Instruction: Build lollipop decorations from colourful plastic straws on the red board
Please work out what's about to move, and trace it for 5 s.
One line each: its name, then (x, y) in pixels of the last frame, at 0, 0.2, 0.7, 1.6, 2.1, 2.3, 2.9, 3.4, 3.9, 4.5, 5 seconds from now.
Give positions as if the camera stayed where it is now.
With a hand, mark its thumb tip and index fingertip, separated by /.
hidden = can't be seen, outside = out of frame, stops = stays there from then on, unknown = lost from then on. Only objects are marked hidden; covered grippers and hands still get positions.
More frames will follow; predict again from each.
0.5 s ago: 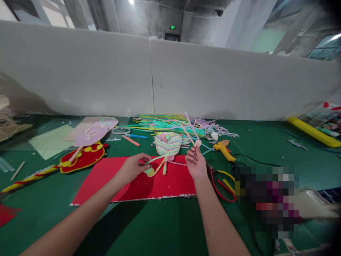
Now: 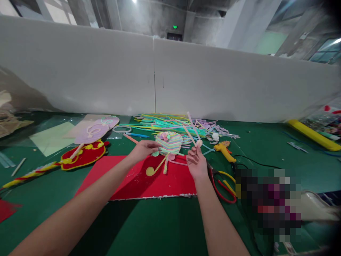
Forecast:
peach spiral lollipop with stem: (199, 143) (200, 143) (199, 143) (160, 160) (161, 154) (160, 154) (161, 153) (189, 141) (183, 140) (152, 160) (155, 159)
yellow spiral lollipop with stem: (150, 171) (150, 171) (150, 171) (152, 153) (152, 152) (152, 151) (152, 151) stops
mint green spiral lollipop with stem: (156, 153) (162, 146) stops
pink spiral lollipop with stem: (201, 144) (201, 144) (200, 144) (155, 157) (154, 152) (154, 152) (154, 152) (154, 152) (154, 152) hidden hidden
left hand: (161, 149)/(163, 147) (166, 145)/(168, 143) (155, 159)/(152, 160) (153, 153)/(154, 151) (151, 153)/(153, 153) (151, 151)/(153, 151) (151, 152)/(154, 150) (152, 152)/(156, 151) (152, 152)/(155, 152) (152, 152)/(155, 151) (154, 158)/(158, 149)
right hand: (198, 147)/(198, 147) (199, 146)/(198, 147) (199, 146)/(197, 147) (161, 164)/(160, 163) (163, 157)/(161, 155) (162, 158)/(163, 151) (165, 154)/(167, 154) (192, 145)/(191, 146) (181, 147)/(184, 145) (162, 164)/(151, 164) (161, 163)/(153, 164)

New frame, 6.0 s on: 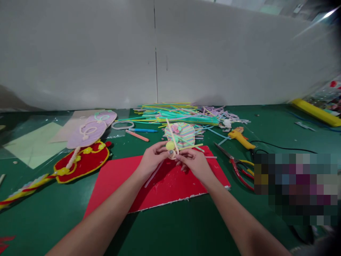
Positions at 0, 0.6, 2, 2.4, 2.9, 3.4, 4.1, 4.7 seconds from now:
left hand: (172, 153)/(171, 143) (174, 155)/(174, 145) (174, 153)/(173, 148) (173, 153)/(174, 146) (173, 153)/(172, 150) (173, 152)/(171, 150) (174, 154)/(174, 152) (176, 156)/(175, 153)
right hand: (178, 156)/(177, 156) (179, 152)/(179, 152) (181, 152)/(180, 152) (182, 151)/(181, 152) (180, 152)/(181, 152) (180, 152)/(181, 152) (180, 152)/(179, 152) (183, 150)/(182, 151)

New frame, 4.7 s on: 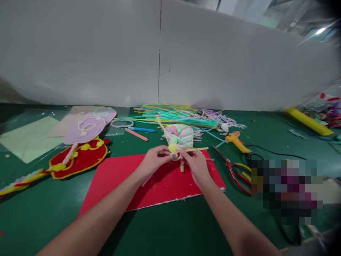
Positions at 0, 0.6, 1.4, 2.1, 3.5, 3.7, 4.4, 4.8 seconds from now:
left hand: (175, 156)/(174, 154) (173, 152)/(170, 150) (173, 152)/(172, 152) (173, 153)/(175, 151) (176, 156)/(174, 148) (175, 155)/(172, 148) (174, 155)/(173, 149) (174, 155)/(172, 145)

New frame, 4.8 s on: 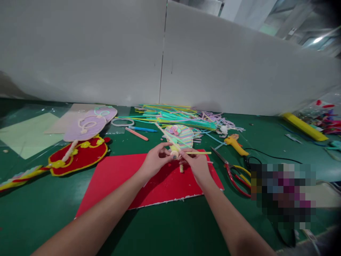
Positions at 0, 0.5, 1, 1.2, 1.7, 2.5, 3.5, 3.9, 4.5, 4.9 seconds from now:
peach spiral lollipop with stem: (175, 154) (174, 153) (175, 155) (175, 155) (173, 158) (174, 154) (175, 152) (174, 152) (174, 120) (177, 117)
yellow spiral lollipop with stem: (175, 149) (174, 148) (175, 149) (175, 149) (174, 151) (175, 149) (174, 148) (173, 146) (174, 111) (181, 106)
left hand: (174, 155)/(172, 146) (172, 152)/(172, 147) (174, 155)/(172, 147) (174, 156)/(173, 148) (171, 151)/(174, 147) (171, 149)/(172, 147) (174, 153)/(175, 151) (175, 150)/(174, 149) (173, 112)/(168, 115) (176, 114)/(171, 116)
right hand: (181, 152)/(181, 152) (181, 153)/(181, 153) (181, 152)/(181, 152) (181, 152)/(180, 153) (181, 154)/(179, 155) (182, 152)/(181, 153) (181, 152)/(182, 153) (181, 151)/(180, 151) (185, 114)/(182, 118) (190, 113)/(184, 116)

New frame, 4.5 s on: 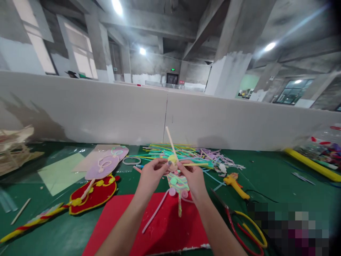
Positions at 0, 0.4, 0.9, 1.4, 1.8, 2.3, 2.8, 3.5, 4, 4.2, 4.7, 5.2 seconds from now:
peach spiral lollipop with stem: (173, 167) (174, 165) (173, 167) (169, 169) (172, 180) (170, 178) (170, 169) (168, 167) (167, 170) (167, 169) stops
yellow spiral lollipop with stem: (173, 160) (177, 157) (172, 160) (166, 162) (172, 174) (170, 172) (174, 164) stops
left hand: (171, 162)/(169, 162) (173, 164)/(170, 163) (174, 166)/(174, 164) (168, 168)/(166, 174) (171, 180)/(170, 185) (170, 176)/(168, 182) (169, 167)/(170, 171) (168, 166)/(170, 167) (167, 169)/(169, 172) (168, 169)/(169, 169) (168, 164)/(167, 167) (168, 165)/(168, 168)
right hand: (180, 164)/(179, 165) (184, 162)/(181, 162) (180, 163)/(178, 165) (180, 165)/(178, 162) (178, 185)/(176, 185) (174, 179)/(174, 184) (173, 172)/(173, 174) stops

